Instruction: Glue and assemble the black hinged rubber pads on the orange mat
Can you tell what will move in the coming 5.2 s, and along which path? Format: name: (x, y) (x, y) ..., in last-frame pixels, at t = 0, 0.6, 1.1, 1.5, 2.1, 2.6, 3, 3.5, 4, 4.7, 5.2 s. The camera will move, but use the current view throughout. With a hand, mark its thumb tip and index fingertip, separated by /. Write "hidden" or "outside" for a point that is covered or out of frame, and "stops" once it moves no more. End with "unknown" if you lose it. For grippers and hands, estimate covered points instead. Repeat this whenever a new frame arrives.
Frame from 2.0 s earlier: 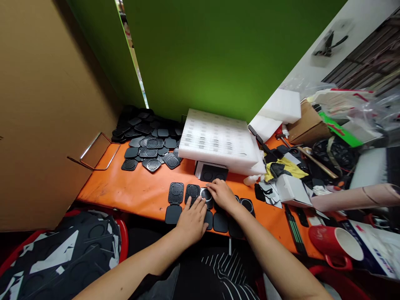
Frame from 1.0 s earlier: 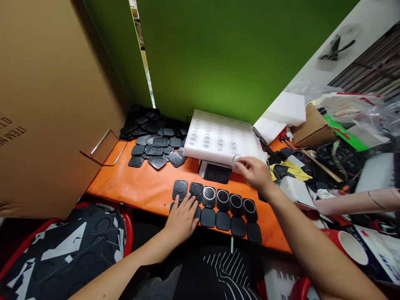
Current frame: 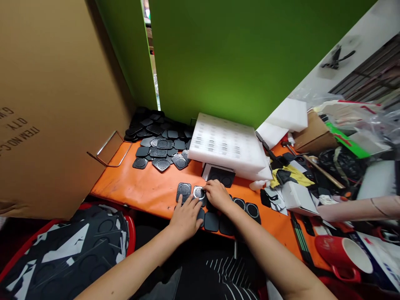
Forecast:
silver metal ring: hidden (239, 149) (245, 140) (192, 187) (183, 190) stops
black adhesive rubber cover: hidden hidden hidden hidden hidden hidden hidden (209, 191) (211, 201) (228, 215) (224, 225)
left hand: (202, 218)/(203, 203) (181, 203)/(183, 194) (180, 201)/(181, 196) (181, 202)/(182, 200) (180, 202)/(182, 200) (180, 203)/(183, 198) (178, 204)/(181, 200) (205, 202)/(205, 201) (208, 204)/(203, 205) (214, 238)/(211, 244) (216, 240)/(215, 246)
right hand: (205, 190)/(201, 190) (240, 150)/(237, 149) (245, 145)/(244, 145) (195, 181)/(191, 181) (189, 185)/(185, 185) (225, 181)/(227, 176) (231, 179)/(234, 185) (218, 201)/(221, 204) (216, 208)/(220, 198) (238, 216)/(234, 216) (230, 224)/(232, 228)

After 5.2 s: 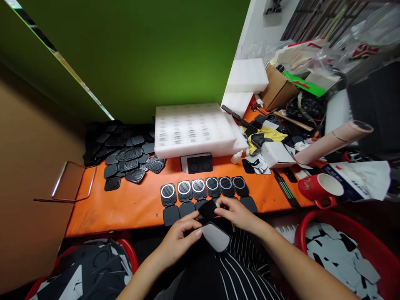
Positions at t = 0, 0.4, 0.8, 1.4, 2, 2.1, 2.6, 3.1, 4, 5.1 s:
black adhesive rubber cover: (208, 212) (196, 197) (194, 196) (193, 195) (194, 194) (194, 194) (182, 203) stops
black adhesive rubber cover: hidden hidden hidden hidden hidden hidden (201, 227) (198, 227) (199, 208) (183, 199)
white backing sheet: (216, 238) (216, 225) (213, 224) (213, 224) (213, 224) (213, 224) (200, 209) (198, 210) (197, 234) hidden
left hand: (202, 230)/(204, 234) (209, 222)/(214, 223) (208, 220)/(212, 220) (208, 220)/(212, 220) (208, 220)/(211, 220) (208, 220)/(211, 220) (200, 218)/(200, 221) (195, 222)/(194, 222) (194, 243)/(192, 251) (190, 220)/(193, 215)
right hand: (216, 208)/(219, 210) (205, 189)/(208, 191) (204, 190)/(206, 191) (203, 190)/(206, 192) (203, 190)/(205, 193) (202, 189)/(204, 192) (199, 206)/(200, 209) (202, 226)/(197, 224) (209, 204)/(203, 204) (185, 190)/(188, 184)

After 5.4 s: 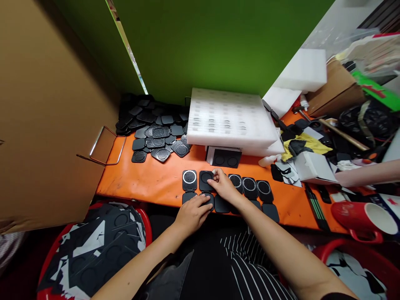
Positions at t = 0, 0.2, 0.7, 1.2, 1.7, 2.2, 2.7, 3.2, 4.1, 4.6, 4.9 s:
black adhesive rubber cover: hidden hidden hidden hidden hidden (216, 190) (223, 214) (236, 209) (237, 191) stops
white backing sheet: hidden hidden hidden hidden hidden hidden (223, 209) (243, 236) (250, 223) stops
left hand: (209, 211)/(213, 207) (209, 211)/(213, 206) (209, 211)/(213, 206) (209, 211)/(212, 207) (208, 210)/(212, 207) (212, 189)/(211, 193) (220, 213)/(217, 221) (229, 234)/(233, 235) (242, 217)/(243, 215) stops
right hand: (209, 180)/(212, 175) (209, 180)/(211, 176) (209, 181)/(209, 175) (213, 170)/(214, 168) (233, 162)/(239, 157) (223, 189)/(226, 180) (230, 205)/(223, 206) (243, 214)/(236, 210) (241, 187)/(243, 189) stops

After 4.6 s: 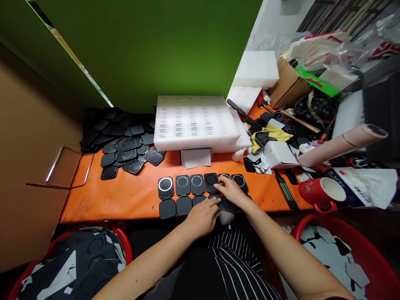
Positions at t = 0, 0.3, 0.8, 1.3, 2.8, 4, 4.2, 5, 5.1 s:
left hand: (218, 214)/(220, 211) (218, 213)/(220, 212) (218, 213)/(220, 212) (217, 213)/(220, 213) (228, 222)/(229, 213) (226, 213)/(233, 205) stops
right hand: (215, 185)/(218, 187) (215, 185)/(218, 187) (214, 184)/(216, 187) (211, 182)/(214, 185) (234, 184)/(236, 176) (228, 183)/(229, 175) (228, 183)/(228, 175) (229, 172)/(228, 167) (227, 170)/(225, 168)

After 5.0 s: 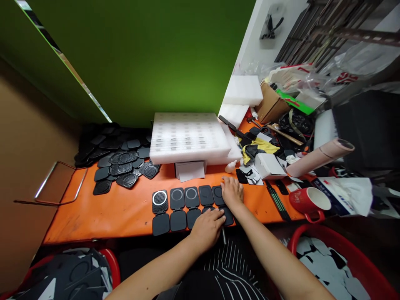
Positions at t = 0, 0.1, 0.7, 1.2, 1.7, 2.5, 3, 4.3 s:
black adhesive rubber cover: hidden hidden hidden (185, 193) (176, 202) (173, 220) (159, 210) (159, 210)
black adhesive rubber cover: hidden hidden hidden hidden hidden (146, 244) (174, 229) (174, 228)
white backing sheet: hidden hidden hidden hidden (186, 206) (168, 255) (179, 237) (178, 238)
left hand: (221, 226)/(227, 218) (222, 226)/(227, 218) (172, 220)/(179, 215) (176, 196)/(178, 195) (184, 207)/(185, 204) (149, 258)/(168, 234) (172, 237)/(172, 241) (171, 236)/(170, 240)
right hand: (222, 184)/(222, 179) (220, 182)/(218, 180) (201, 172)/(204, 176) (200, 207)/(191, 205) (187, 208)/(181, 215) (173, 222)/(180, 224) (162, 203)/(168, 205) (162, 203)/(167, 205)

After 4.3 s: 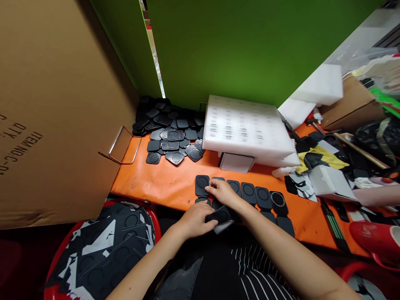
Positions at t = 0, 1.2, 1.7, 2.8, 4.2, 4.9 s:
black adhesive rubber cover: (219, 216) (218, 215) (237, 207) (302, 214) (285, 213) (284, 213)
white backing sheet: (223, 227) (223, 231) (239, 230) hidden hidden hidden
left hand: (216, 223)/(215, 225) (215, 222)/(212, 225) (238, 219)/(228, 218) (289, 252)/(294, 237) (284, 242)/(290, 232) (284, 242)/(290, 232)
right hand: (206, 188)/(211, 191) (213, 174)/(215, 176) (246, 210)/(243, 202) (318, 215)/(312, 205) (289, 205)/(287, 204) (287, 204)/(285, 204)

